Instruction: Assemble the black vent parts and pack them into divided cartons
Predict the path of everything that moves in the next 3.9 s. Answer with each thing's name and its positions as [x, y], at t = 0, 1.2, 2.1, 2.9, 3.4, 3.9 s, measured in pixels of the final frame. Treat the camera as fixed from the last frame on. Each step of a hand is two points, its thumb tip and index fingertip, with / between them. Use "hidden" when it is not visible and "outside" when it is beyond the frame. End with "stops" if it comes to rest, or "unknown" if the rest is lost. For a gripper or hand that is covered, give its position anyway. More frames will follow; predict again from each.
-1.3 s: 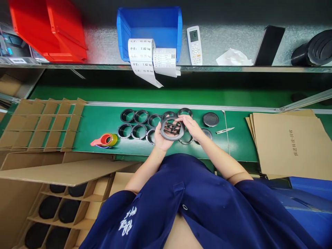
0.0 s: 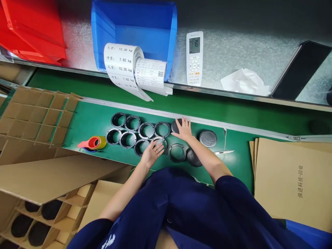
black louvered vent cover: [178, 127] [104, 190] outside outside stops
black vent ring base: [177, 130] [129, 168] [72, 235] hidden hidden hidden
assembled round black vent: [207, 138] hidden [60, 227] [44, 246] stops
assembled round black vent: [194, 158] [194, 158] hidden [182, 154] [151, 174] [77, 200]
left hand: [154, 142]/[159, 142] [135, 180]/[118, 166] [74, 236]/[58, 235] unknown

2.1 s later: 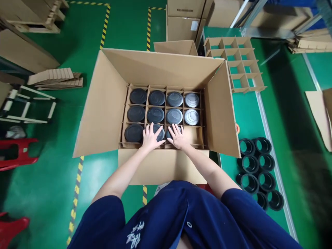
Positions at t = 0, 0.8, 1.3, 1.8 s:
black louvered vent cover: [158, 132] [161, 138] stops
assembled round black vent: [175, 131] [180, 140] stops
assembled round black vent: hidden [259, 223] [255, 214] [192, 133]
right hand: [168, 139]/[169, 128] [253, 224]/[274, 227] [247, 221]/[270, 210] [185, 138]/[194, 123]

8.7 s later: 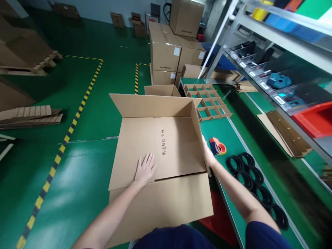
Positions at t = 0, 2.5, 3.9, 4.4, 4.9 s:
divided cardboard carton: [161, 152] [159, 147] [157, 154] [144, 150] [142, 147]
printed cardboard sheet: [161, 147] [157, 136] hidden hidden hidden
left hand: [156, 163]/[156, 154] [105, 148]/[103, 154] [141, 140]/[139, 132] [142, 138]/[138, 129] [145, 138]/[139, 129]

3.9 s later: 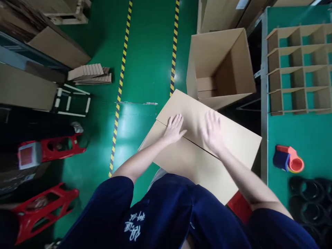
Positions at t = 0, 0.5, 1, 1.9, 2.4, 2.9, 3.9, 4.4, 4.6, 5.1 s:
divided cardboard carton: [197, 145] [184, 135] [182, 132] [194, 142] stops
orange and blue tape dispenser: [288, 160] [288, 160] [288, 160] [254, 129] [234, 111] [174, 122] [186, 134] [186, 137] [183, 136] [178, 137]
left hand: [186, 132]/[183, 119] [188, 130]/[183, 116] [189, 127]/[183, 115] [194, 131]/[189, 118] [195, 131]/[190, 119] unknown
right hand: [205, 132]/[209, 117] [205, 145]/[210, 136] [227, 173]/[237, 172] unknown

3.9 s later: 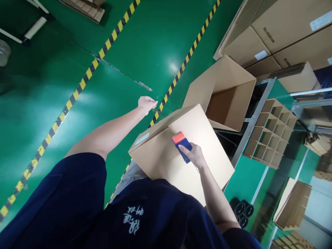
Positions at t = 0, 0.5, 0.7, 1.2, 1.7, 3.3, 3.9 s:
orange and blue tape dispenser: [183, 146] [181, 147] [179, 146] [179, 150] [210, 193] [199, 200] [212, 203]
left hand: [158, 104]/[156, 105] [162, 120]/[158, 117] unknown
right hand: [178, 146]/[185, 151] [177, 144]/[185, 150] [177, 144]/[185, 150] [183, 156]/[189, 159] [218, 201]/[216, 200] [202, 203]/[199, 205] [221, 213]/[213, 207]

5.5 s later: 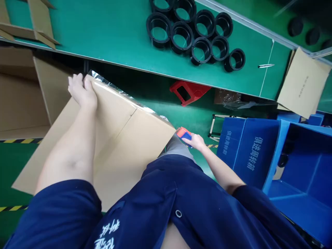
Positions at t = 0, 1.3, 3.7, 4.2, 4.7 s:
divided cardboard carton: [104, 145] [104, 145] [104, 145] [104, 145] [115, 154]
orange and blue tape dispenser: [184, 136] outside [133, 109] [115, 100] [93, 89]
right hand: [182, 140]/[187, 139] [135, 228]/[144, 213] [152, 103]/[158, 90] unknown

